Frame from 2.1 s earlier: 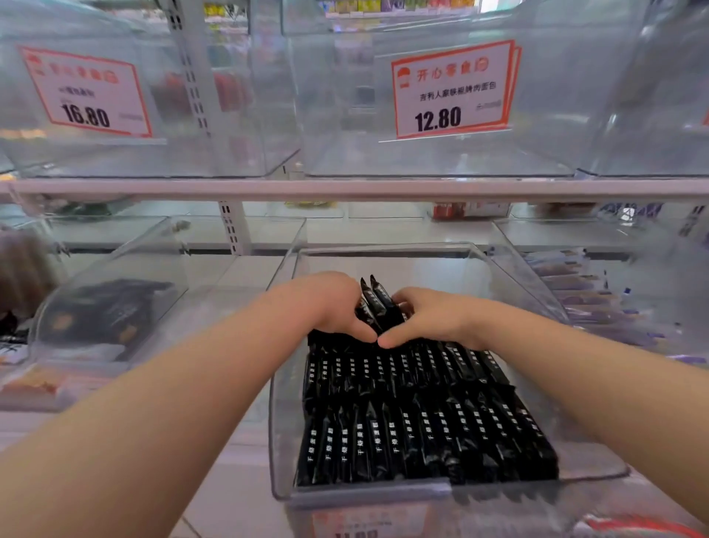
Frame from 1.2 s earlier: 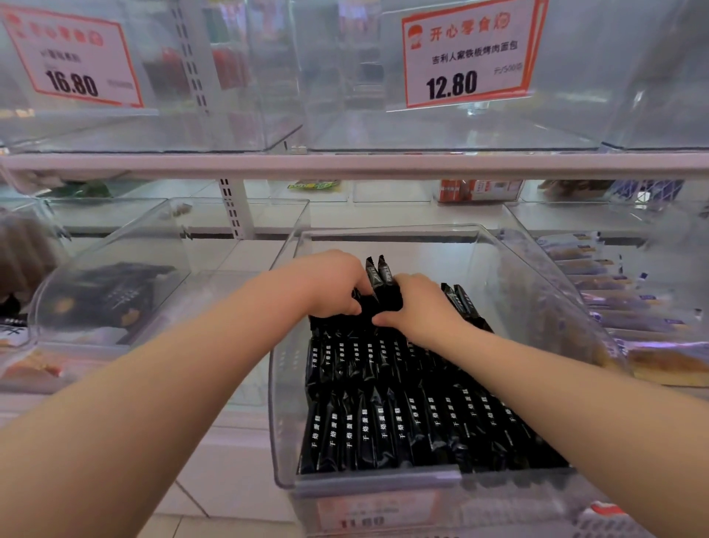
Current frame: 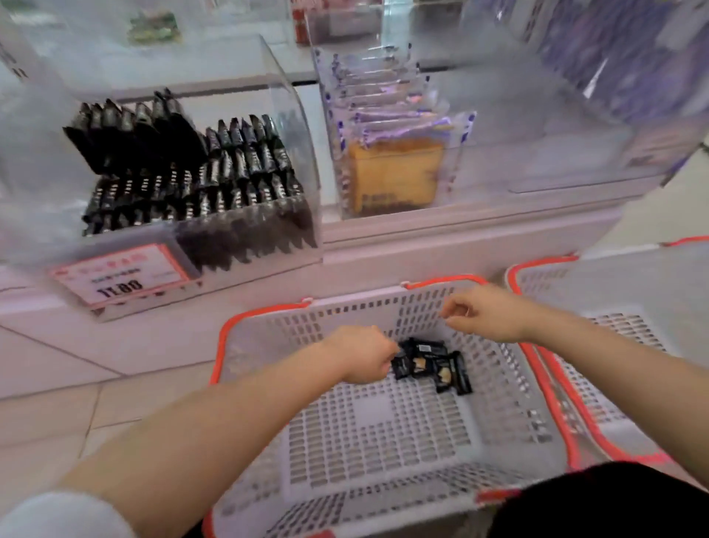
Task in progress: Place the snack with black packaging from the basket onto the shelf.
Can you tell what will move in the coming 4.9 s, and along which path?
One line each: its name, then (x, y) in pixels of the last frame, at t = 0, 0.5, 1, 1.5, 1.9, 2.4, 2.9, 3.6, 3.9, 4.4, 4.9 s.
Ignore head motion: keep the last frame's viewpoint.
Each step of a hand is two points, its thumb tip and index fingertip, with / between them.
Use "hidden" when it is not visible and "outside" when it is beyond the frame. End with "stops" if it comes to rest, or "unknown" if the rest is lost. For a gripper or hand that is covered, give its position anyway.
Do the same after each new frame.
bunch of black snack packets: (434, 366) (422, 361) (418, 370) (424, 387) (407, 397) (361, 414) (386, 409) (378, 405) (399, 356) (395, 262) (284, 189)
left hand: (388, 355)/(383, 351) (401, 379)/(398, 373) (414, 372)/(404, 365) (404, 380)/(397, 383) (406, 393)/(406, 393) (366, 409)/(359, 407) (375, 397)/(379, 396) (383, 404)/(375, 392) (407, 360)/(396, 340) (384, 278)/(383, 248) (243, 198)/(290, 188)
right hand: (446, 321)/(442, 318) (445, 360)/(439, 350) (436, 368)/(430, 348) (436, 377)/(427, 368) (407, 395)/(407, 395) (435, 403)/(424, 384) (400, 406)/(397, 396) (452, 422)/(442, 415) (437, 386)/(433, 383) (438, 258)/(434, 246) (258, 208)/(285, 159)

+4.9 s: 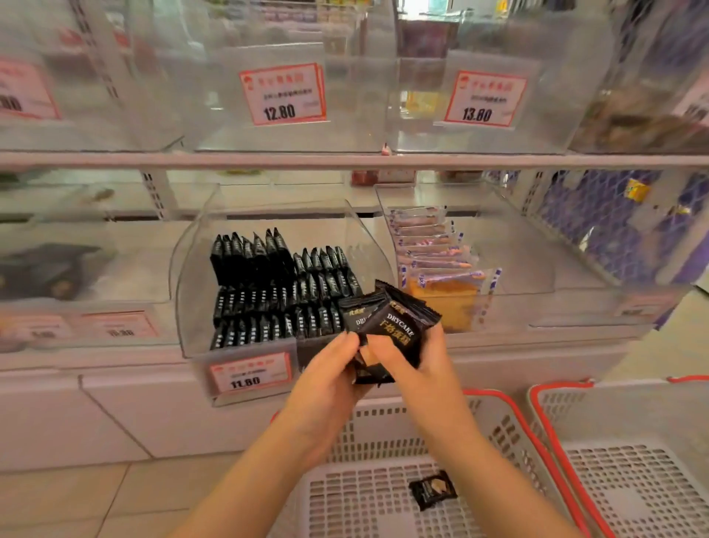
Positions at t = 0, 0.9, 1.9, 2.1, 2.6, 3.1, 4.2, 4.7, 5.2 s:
bunch of black snack packets: (388, 329) (310, 248) (301, 240) (298, 252) (278, 251) (300, 248) (295, 254) stops
single black snack packet: (433, 489) (433, 489) (433, 489) (433, 489) (433, 489) (433, 489) (433, 489) (428, 491) (418, 502)
left hand: (367, 337)/(385, 325) (281, 245)/(287, 238) (297, 249)/(279, 224) (297, 264)/(284, 236) (257, 260)/(251, 239) (275, 264)/(275, 239) (410, 454)/(405, 445) (378, 505)/(373, 518) (387, 493)/(383, 487)
right hand: (370, 341)/(390, 311) (299, 265)/(337, 208) (312, 254)/(313, 229) (312, 279)/(294, 228) (301, 268)/(279, 227) (309, 258)/(318, 238) (449, 440)/(444, 440) (452, 498)/(436, 477) (429, 513)/(430, 491)

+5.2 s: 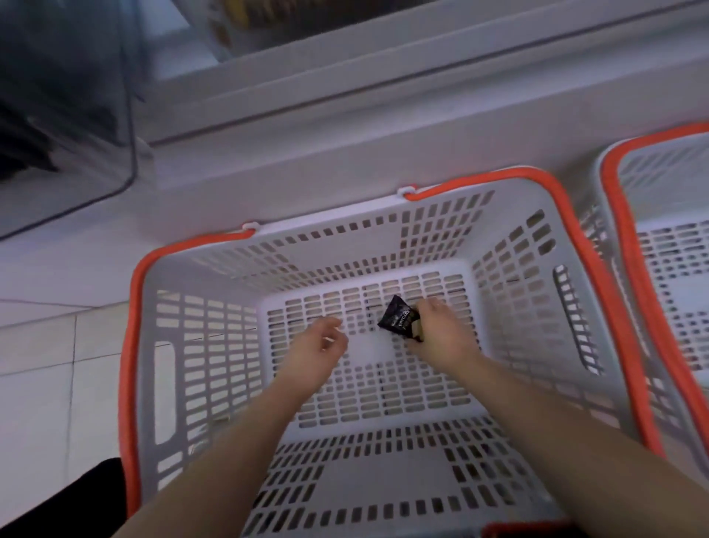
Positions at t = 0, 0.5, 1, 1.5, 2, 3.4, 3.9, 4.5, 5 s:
single black snack packet: (401, 318) (329, 345) hidden hidden hidden outside outside outside outside
left hand: (345, 331)/(344, 321) (279, 326)/(287, 312) unknown
right hand: (409, 337)/(412, 311) (346, 339)/(349, 334) unknown

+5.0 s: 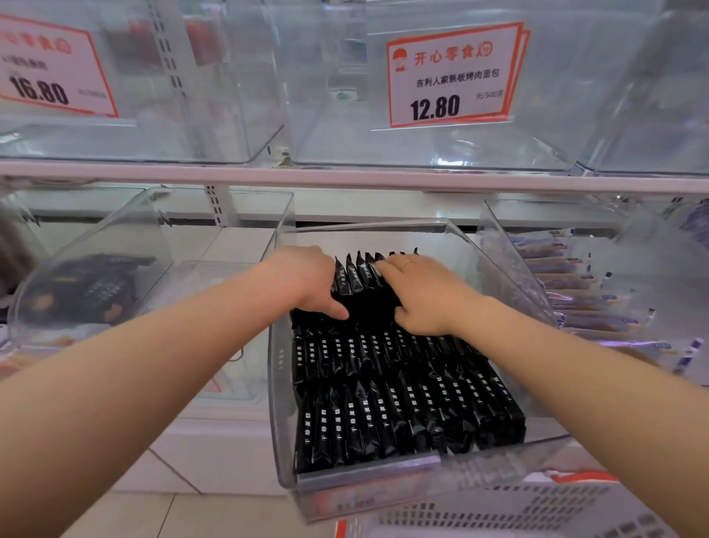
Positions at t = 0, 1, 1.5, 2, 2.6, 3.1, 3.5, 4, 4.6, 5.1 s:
single black snack packet: (412, 280) (439, 287) stops
clear plastic bin with 11.80 price tag: (404, 366) (404, 366) (404, 366) (404, 366) (404, 366) (404, 366) (404, 366) (409, 337) (419, 319) (424, 310)
left hand: (347, 312)/(317, 273) (419, 408)/(390, 380) (435, 423)/(383, 382) (337, 441)/(316, 415) (316, 428)/(325, 391) (305, 414)/(327, 383) (406, 431)/(374, 438) (369, 389)/(367, 359) (392, 384)/(390, 361) (394, 368)/(393, 348)
right hand: (393, 308)/(376, 262) (431, 434)/(398, 376) (484, 404)/(445, 366) (366, 453)/(349, 418) (437, 434)/(429, 390) (499, 418)/(462, 376) (464, 434)/(485, 435) (463, 391)/(474, 397) (476, 390)/(480, 393) (481, 368)/(480, 368)

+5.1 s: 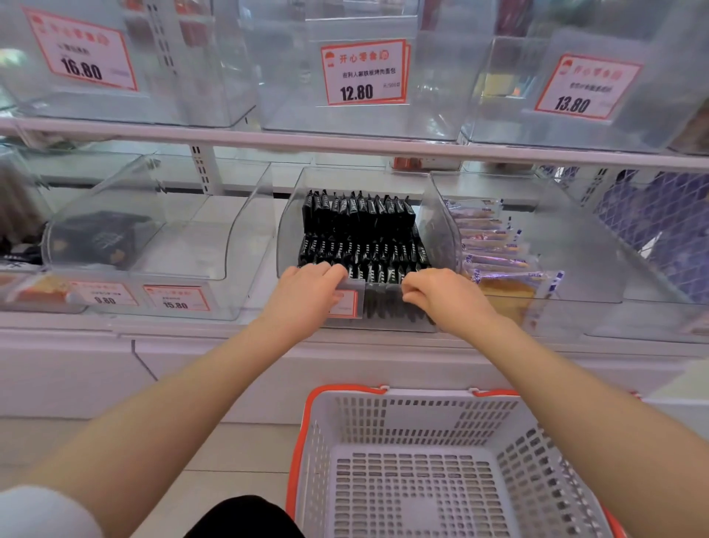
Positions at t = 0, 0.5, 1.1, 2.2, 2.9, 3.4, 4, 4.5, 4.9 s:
left hand: (341, 289)/(341, 276) (337, 296)/(338, 283) (392, 284)/(403, 275) (462, 238)/(464, 237) (448, 225)/(448, 232) (446, 215)/(441, 225) (363, 291)/(361, 278) (372, 295)/(364, 268) (335, 295)/(333, 271)
right hand: (402, 287)/(404, 290) (397, 295)/(398, 297) (473, 276)/(463, 268) (530, 257)/(525, 257) (507, 236)/(517, 239) (512, 243)/(517, 236) (404, 291)/(391, 274) (410, 299)/(400, 271) (401, 306)/(394, 274)

